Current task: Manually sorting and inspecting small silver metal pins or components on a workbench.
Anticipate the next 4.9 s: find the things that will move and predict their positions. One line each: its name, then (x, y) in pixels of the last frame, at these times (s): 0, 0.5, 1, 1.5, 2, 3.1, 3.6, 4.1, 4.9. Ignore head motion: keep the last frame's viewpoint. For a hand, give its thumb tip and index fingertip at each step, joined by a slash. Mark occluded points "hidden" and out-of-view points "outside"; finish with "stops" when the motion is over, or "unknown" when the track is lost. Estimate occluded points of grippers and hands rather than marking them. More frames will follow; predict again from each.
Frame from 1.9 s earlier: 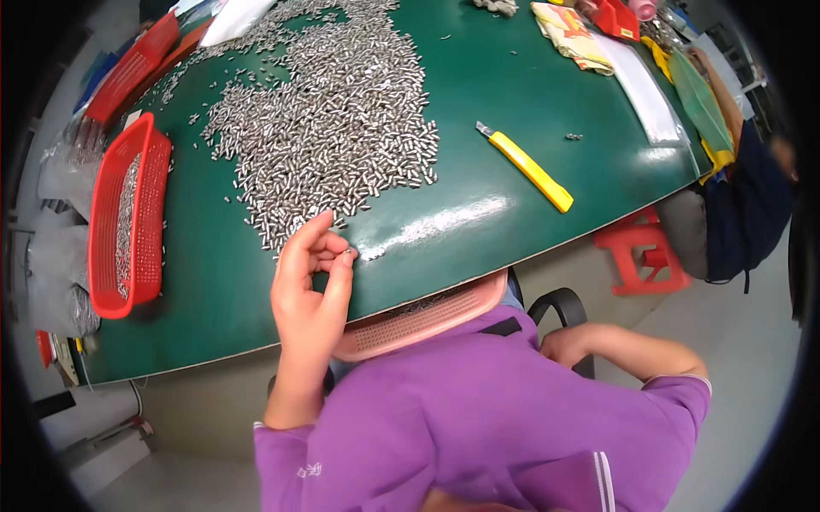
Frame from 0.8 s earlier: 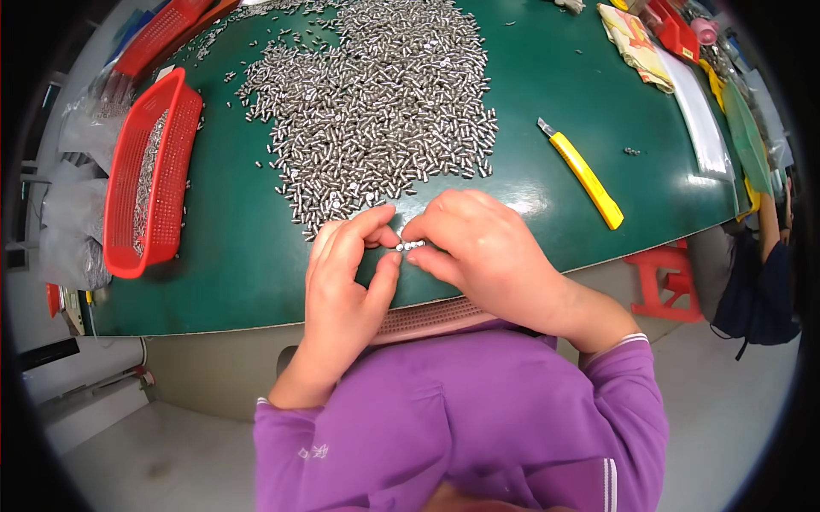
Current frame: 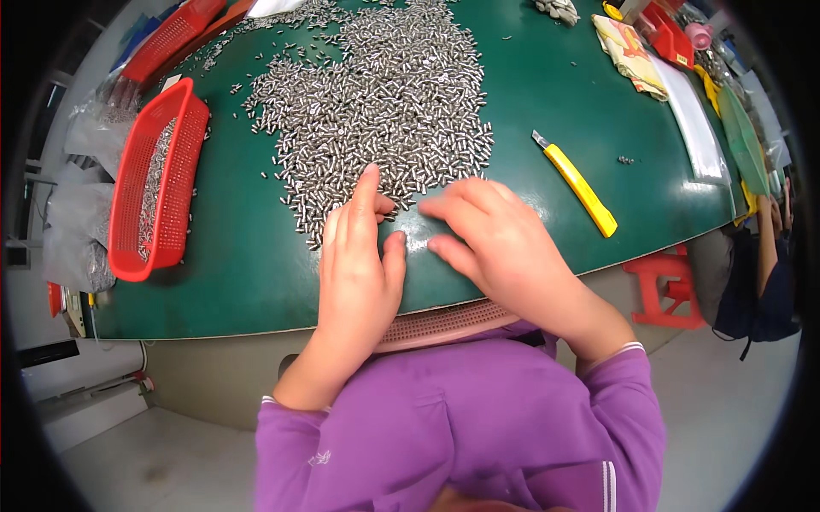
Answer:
small bunch of silver metal pins: hidden (402, 240) (402, 239) (402, 240) (402, 238) (407, 239) (406, 245) (405, 246) (385, 252)
left hand: (390, 238)/(371, 165) (395, 249)/(383, 178) (389, 256)/(381, 185) (393, 254)/(385, 186) (397, 252)/(379, 182) (395, 249)/(380, 187) (395, 258)/(383, 193) (384, 256)/(380, 195) (363, 257)/(334, 183)
right hand: (437, 253)/(428, 219) (429, 247)/(422, 229) (433, 244)/(431, 232) (432, 239)/(404, 215) (426, 240)/(404, 201) (419, 238)/(393, 187) (420, 243)/(396, 193) unknown

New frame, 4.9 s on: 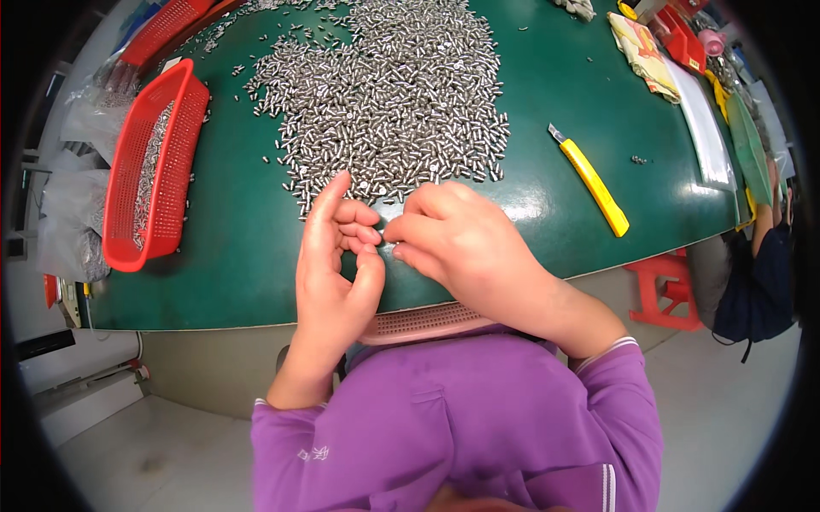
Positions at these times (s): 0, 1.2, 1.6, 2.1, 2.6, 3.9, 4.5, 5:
small bunch of silver metal pins: hidden (418, 227) (422, 239) (418, 241) (418, 243) (415, 246) (410, 248) (410, 255)
left hand: (368, 249)/(340, 171) (407, 251)/(387, 170) (410, 251)/(408, 183) (406, 256)/(411, 185) (409, 254)/(409, 188) (408, 260)/(396, 181) (404, 255)/(401, 184) (400, 263)/(401, 192)
right hand: (413, 254)/(405, 234) (449, 245)/(439, 218) (447, 250)/(446, 235) (447, 248)/(453, 239) (442, 255)/(451, 238) (442, 252)/(433, 237) (433, 253)/(434, 243) (429, 256)/(432, 248)

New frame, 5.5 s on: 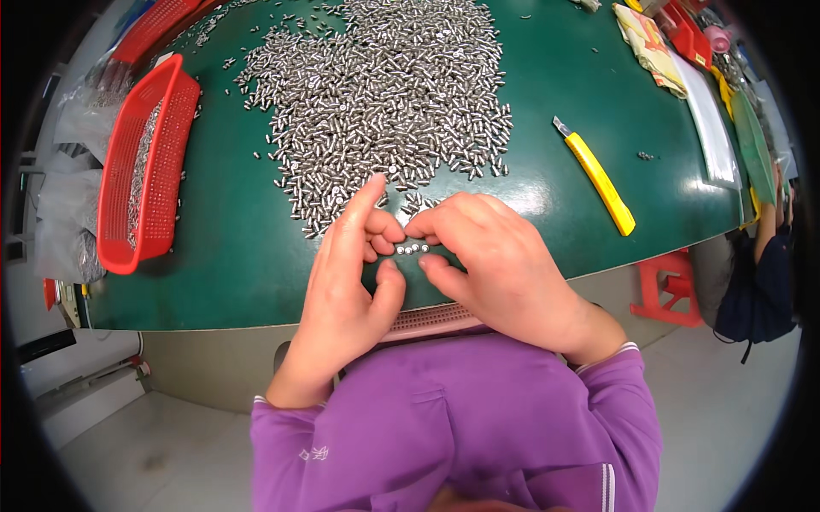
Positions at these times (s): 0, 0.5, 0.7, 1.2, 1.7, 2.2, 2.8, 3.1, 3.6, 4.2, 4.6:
small bunch of silver metal pins: hidden (416, 213) (416, 213) (420, 229) (413, 240) stops
left hand: (384, 264)/(383, 177) (375, 252)/(360, 170) (401, 237)/(386, 158) (403, 235)/(405, 166) (392, 248)/(400, 171) (398, 245)/(389, 165) (402, 249)/(394, 174) (398, 251)/(381, 168) (391, 244)/(375, 160) (383, 240)/(370, 183) (388, 241)/(395, 207)
right hand: (436, 260)/(425, 241) (451, 315)/(438, 297) (453, 259)/(452, 236) (447, 235)/(447, 226) (448, 235)/(434, 228) (440, 247)/(441, 226) (443, 249)/(442, 232) (429, 252)/(430, 225) stops

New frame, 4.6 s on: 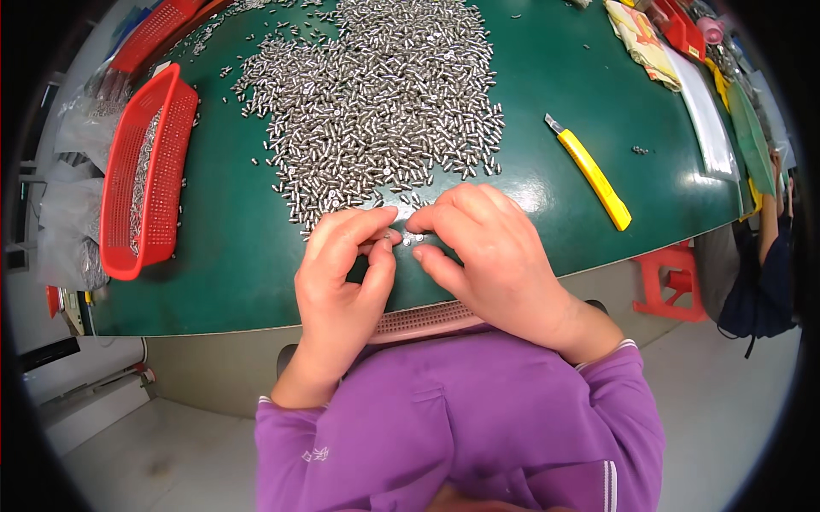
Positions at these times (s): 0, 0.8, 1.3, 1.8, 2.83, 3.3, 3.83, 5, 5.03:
small bunch of silver metal pins: hidden hidden hidden hidden hidden (412, 201) (416, 226) (416, 243) (416, 243)
left hand: (385, 242)/(390, 209) (373, 258)/(383, 232) (385, 249)/(399, 202) (391, 246)/(386, 185) (389, 251)/(385, 191) (381, 243)/(366, 171) (404, 237)/(401, 162) (398, 247)/(394, 178) (397, 248)/(395, 179)
right hand: (429, 249)/(424, 227) (427, 250)/(424, 229) (427, 250)/(424, 228) (426, 246)/(425, 229) (419, 260)/(408, 239) (439, 302)/(426, 287) (435, 234)/(433, 215) (443, 245)/(433, 232) (442, 246)/(431, 232)

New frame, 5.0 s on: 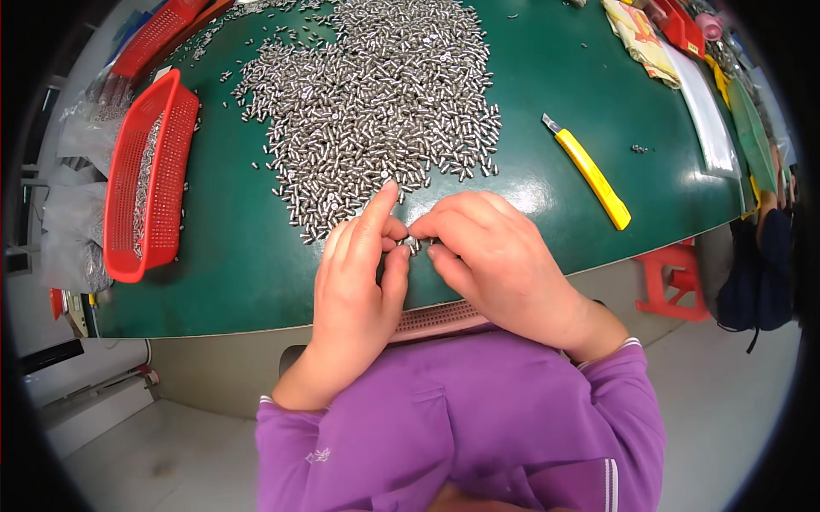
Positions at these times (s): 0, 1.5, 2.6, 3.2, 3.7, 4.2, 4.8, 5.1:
small bunch of silver metal pins: (415, 244) (404, 254) (410, 262) stops
left hand: (397, 250)/(393, 181) (400, 266)/(352, 174) (399, 269)/(378, 186) (397, 265)/(383, 199) (391, 266)/(384, 202) (392, 262)/(379, 202) (395, 266)/(368, 188) (396, 266)/(353, 184)
right hand: (441, 247)/(429, 233) (427, 252)/(374, 222) (430, 268)/(405, 223) (422, 266)/(400, 220) (422, 266)/(401, 215) (422, 255)/(391, 204) (421, 263)/(393, 207) (425, 266)/(396, 216)

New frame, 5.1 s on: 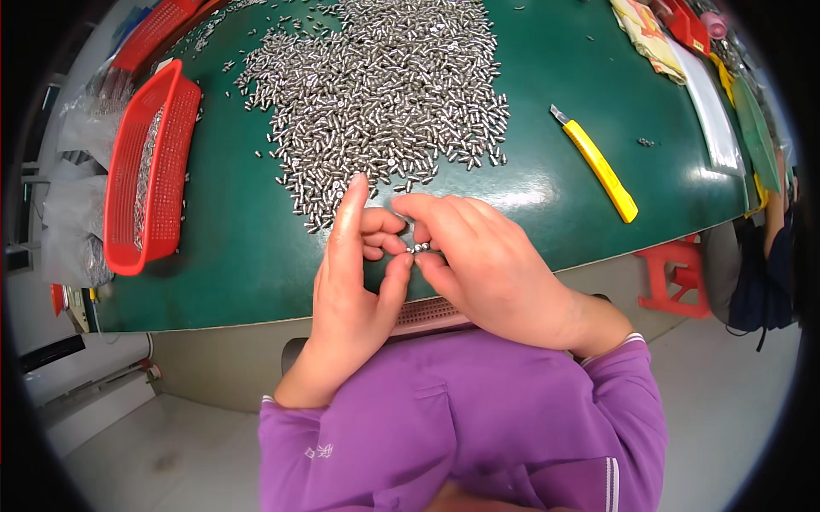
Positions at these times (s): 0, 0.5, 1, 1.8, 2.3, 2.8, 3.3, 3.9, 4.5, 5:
small bunch of silver metal pins: hidden hidden hidden (419, 224) (412, 224) (417, 228) (421, 236) (418, 233) (422, 245) (418, 241)
left hand: (402, 256)/(359, 171) (370, 252)/(320, 173) (394, 224)/(357, 146) (410, 238)/(394, 160) (405, 235)/(386, 158) (403, 235)/(385, 161) (401, 249)/(385, 169) (411, 248)/(386, 164) (407, 249)/(399, 175) (404, 254)/(392, 171)
right hand: (432, 256)/(403, 204) (422, 268)/(420, 245) (462, 212)/(457, 179) (449, 229)/(444, 214) (441, 237)/(434, 220) (446, 233)/(454, 228) (453, 239)/(453, 233) (444, 242)/(443, 225) (442, 251)/(445, 240) (445, 244)/(447, 231)

